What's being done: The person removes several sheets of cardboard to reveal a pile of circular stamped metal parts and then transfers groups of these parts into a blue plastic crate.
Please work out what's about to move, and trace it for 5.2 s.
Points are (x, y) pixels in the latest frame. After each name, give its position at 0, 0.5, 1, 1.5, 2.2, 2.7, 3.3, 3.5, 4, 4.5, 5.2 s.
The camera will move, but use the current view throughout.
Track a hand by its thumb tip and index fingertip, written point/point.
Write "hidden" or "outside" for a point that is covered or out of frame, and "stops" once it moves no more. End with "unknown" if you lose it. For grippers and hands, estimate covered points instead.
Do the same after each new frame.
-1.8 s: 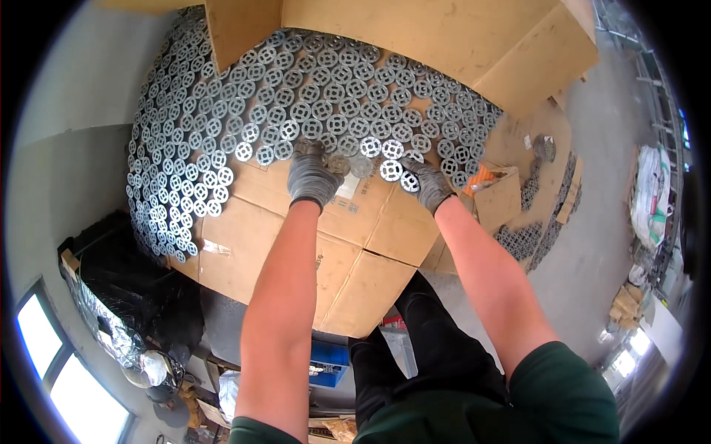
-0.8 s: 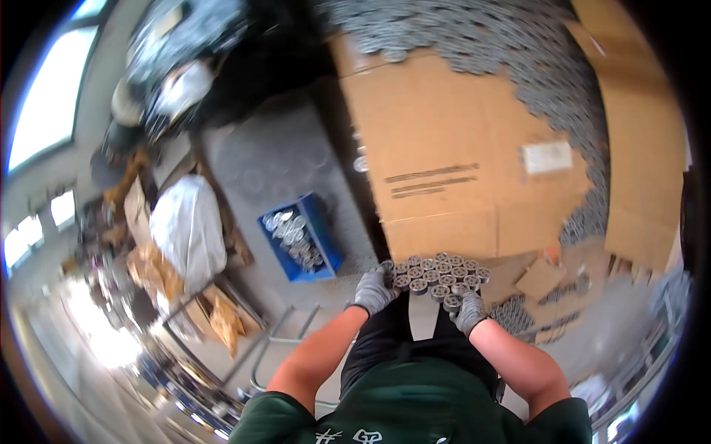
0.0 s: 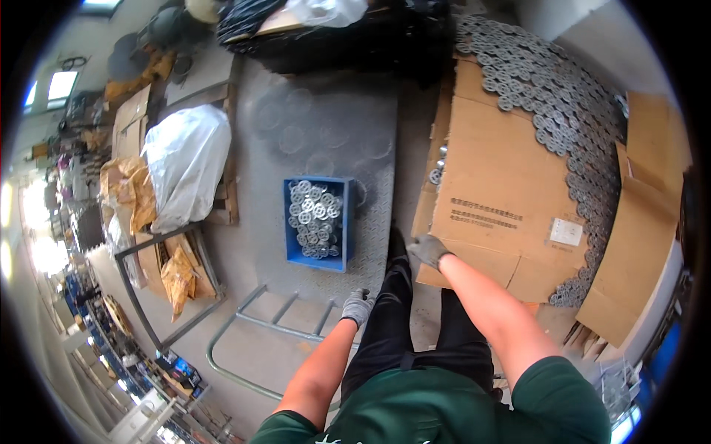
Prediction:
small cluster of round metal parts: hidden (560, 290) (560, 290) (562, 286) (547, 315) (462, 279) (289, 221) (289, 221) hidden hidden hidden
cluster of round metal parts: hidden hidden hidden hidden hidden hidden (487, 70) (487, 70) (494, 83) (480, 85) (487, 85)
left hand: (373, 300)/(365, 294) (363, 263)/(359, 252) (499, 251)/(505, 231) (496, 223)/(510, 190) (494, 222)/(500, 192) (484, 282)/(477, 277) (290, 259)/(292, 265) (395, 203)/(388, 196) (505, 108)/(477, 71) (473, 76)/(468, 78) (488, 75)/(488, 75)
right hand: (408, 247)/(415, 246) (492, 315)/(493, 317) (545, 292)/(555, 307) (555, 275)/(561, 299) (554, 303)/(549, 306) (484, 295)/(502, 262) (514, 160)/(528, 153) (522, 173)/(540, 170) (514, 170)/(532, 168) stops

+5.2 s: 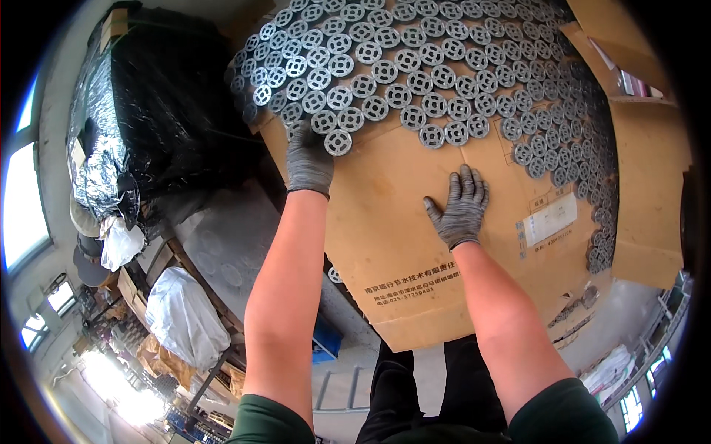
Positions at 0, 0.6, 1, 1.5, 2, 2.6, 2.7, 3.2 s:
cluster of round metal parts: (328, 113) (339, 121) (382, 238) (298, 362) (281, 327) hidden hidden hidden
left hand: (304, 118)/(310, 111) (333, 128)/(316, 121) (366, 253)/(358, 243) (292, 375)/(288, 367) (324, 342)/(324, 345) (258, 124)/(252, 122) (236, 84)/(224, 82) (258, 92)/(243, 55)
right hand: (429, 199)/(455, 173) (426, 196)/(453, 170) (429, 192)/(451, 167) (443, 182)/(463, 161) (447, 184)/(468, 163) (438, 196)/(460, 174) (433, 196)/(456, 173) (434, 203)/(457, 184)

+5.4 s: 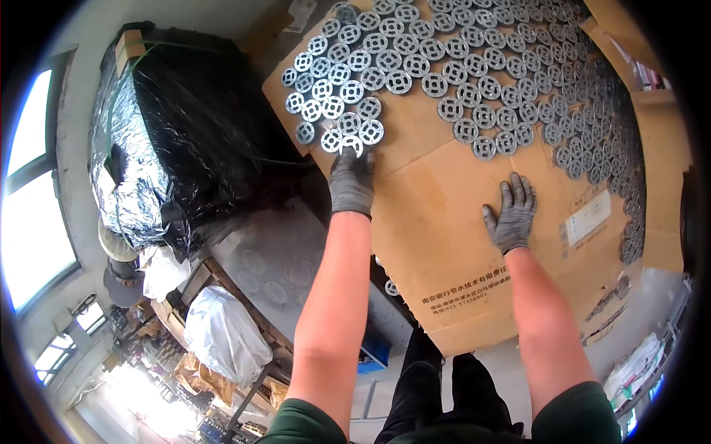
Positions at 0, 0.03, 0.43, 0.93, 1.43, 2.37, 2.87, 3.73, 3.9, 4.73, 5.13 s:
small cluster of round metal parts: (352, 128) (352, 128) (344, 130) (358, 359) (329, 348) hidden hidden hidden hidden hidden hidden
large cluster of round metal parts: (322, 83) (322, 83) (322, 83) hidden hidden (333, 78) (318, 80) (371, 266) (362, 326) (323, 346) hidden
left hand: (348, 145)/(349, 140) (347, 145)/(349, 140) (335, 130)/(339, 141) (353, 362)/(350, 353) (362, 352)/(362, 354) (312, 80)/(310, 82) (317, 118)/(296, 85) (377, 300)/(357, 288) (353, 369)/(333, 342) (374, 365)/(379, 362) (386, 216)/(373, 199)
right hand: (487, 208)/(506, 184) (486, 207)/(505, 183) (483, 203)/(502, 178) (494, 192)/(510, 170) (489, 198)/(506, 175) (485, 209)/(505, 187) (484, 208)/(503, 184) (490, 201)/(507, 177) (490, 195)/(507, 173) (488, 194)/(505, 172) (487, 204)/(505, 181)

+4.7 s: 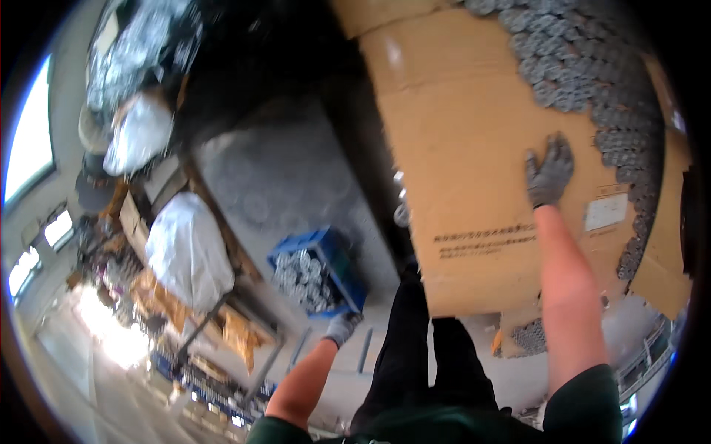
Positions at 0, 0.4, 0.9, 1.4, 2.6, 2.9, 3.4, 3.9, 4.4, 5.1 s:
handful of round metal parts: hidden (466, 1) outside outside outside outside (328, 215) (313, 262) hidden hidden
left hand: (350, 309)/(356, 307) (429, 130)/(419, 109) (505, 22)/outside (490, 15)/outside (490, 16)/outside (493, 10)/outside (352, 209)/(343, 204) (336, 255)/(320, 245) (536, 126)/(532, 84) (546, 85)/(511, 47)
right hand: (531, 151)/(552, 136) (527, 160)/(549, 146) (520, 163)/(541, 149) (522, 161)/(542, 148) (523, 157)/(545, 143) (524, 156)/(545, 141) (524, 151)/(545, 137) (534, 162)/(550, 145) (575, 199)/(589, 188) (570, 196)/(582, 183)

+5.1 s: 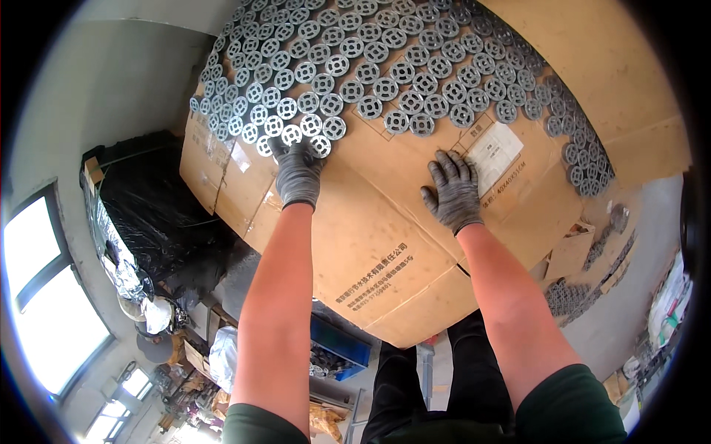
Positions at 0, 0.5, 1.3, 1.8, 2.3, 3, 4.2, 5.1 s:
small cluster of round metal parts: (298, 132) (297, 132) (308, 274) (317, 385) hidden hidden hidden hidden
cluster of round metal parts: hidden hidden hidden hidden hidden (395, 104) (395, 108) (396, 125)
left hand: (305, 144)/(273, 140) (316, 154)/(303, 142) (312, 295)/(309, 282) (330, 396)/(326, 392) (354, 333)/(356, 329) (354, 121)/(357, 79) (362, 91)/(361, 78) (353, 145)/(354, 135)
right hand: (425, 188)/(434, 162) (427, 184)/(435, 159) (432, 179)/(439, 155) (437, 169)/(441, 146) (430, 178)/(434, 154) (420, 188)/(428, 160) (381, 127)/(374, 71) (395, 154)/(377, 107)

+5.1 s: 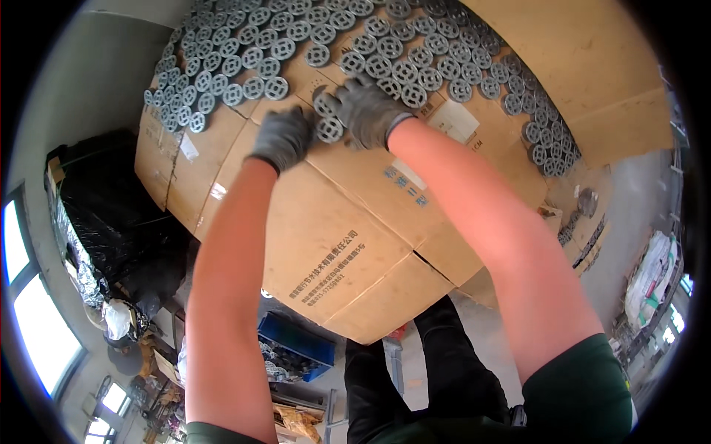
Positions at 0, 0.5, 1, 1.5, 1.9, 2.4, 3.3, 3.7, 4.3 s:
cluster of round metal parts: (350, 111) (376, 107) (391, 108) (366, 351) (318, 399) (273, 344) hidden hidden hidden
cluster of round metal parts: hidden hidden hidden hidden hidden hidden (389, 70) (406, 73) (416, 88)
left hand: (304, 131)/(306, 121) (361, 150)/(332, 99) (385, 152)/(362, 125) (360, 338)/(368, 339) (306, 396)/(315, 398) (341, 356)/(346, 354) (365, 99)/(361, 41) (397, 43)/(369, 29) (408, 128)/(374, 73)
right hand: (346, 137)/(328, 91) (428, 152)/(436, 129) (442, 158)/(461, 128) (464, 136)/(482, 109) (457, 178)/(470, 138) (470, 176)/(482, 136) (479, 173)/(505, 166) (473, 174)/(499, 167) (479, 170)/(504, 165)

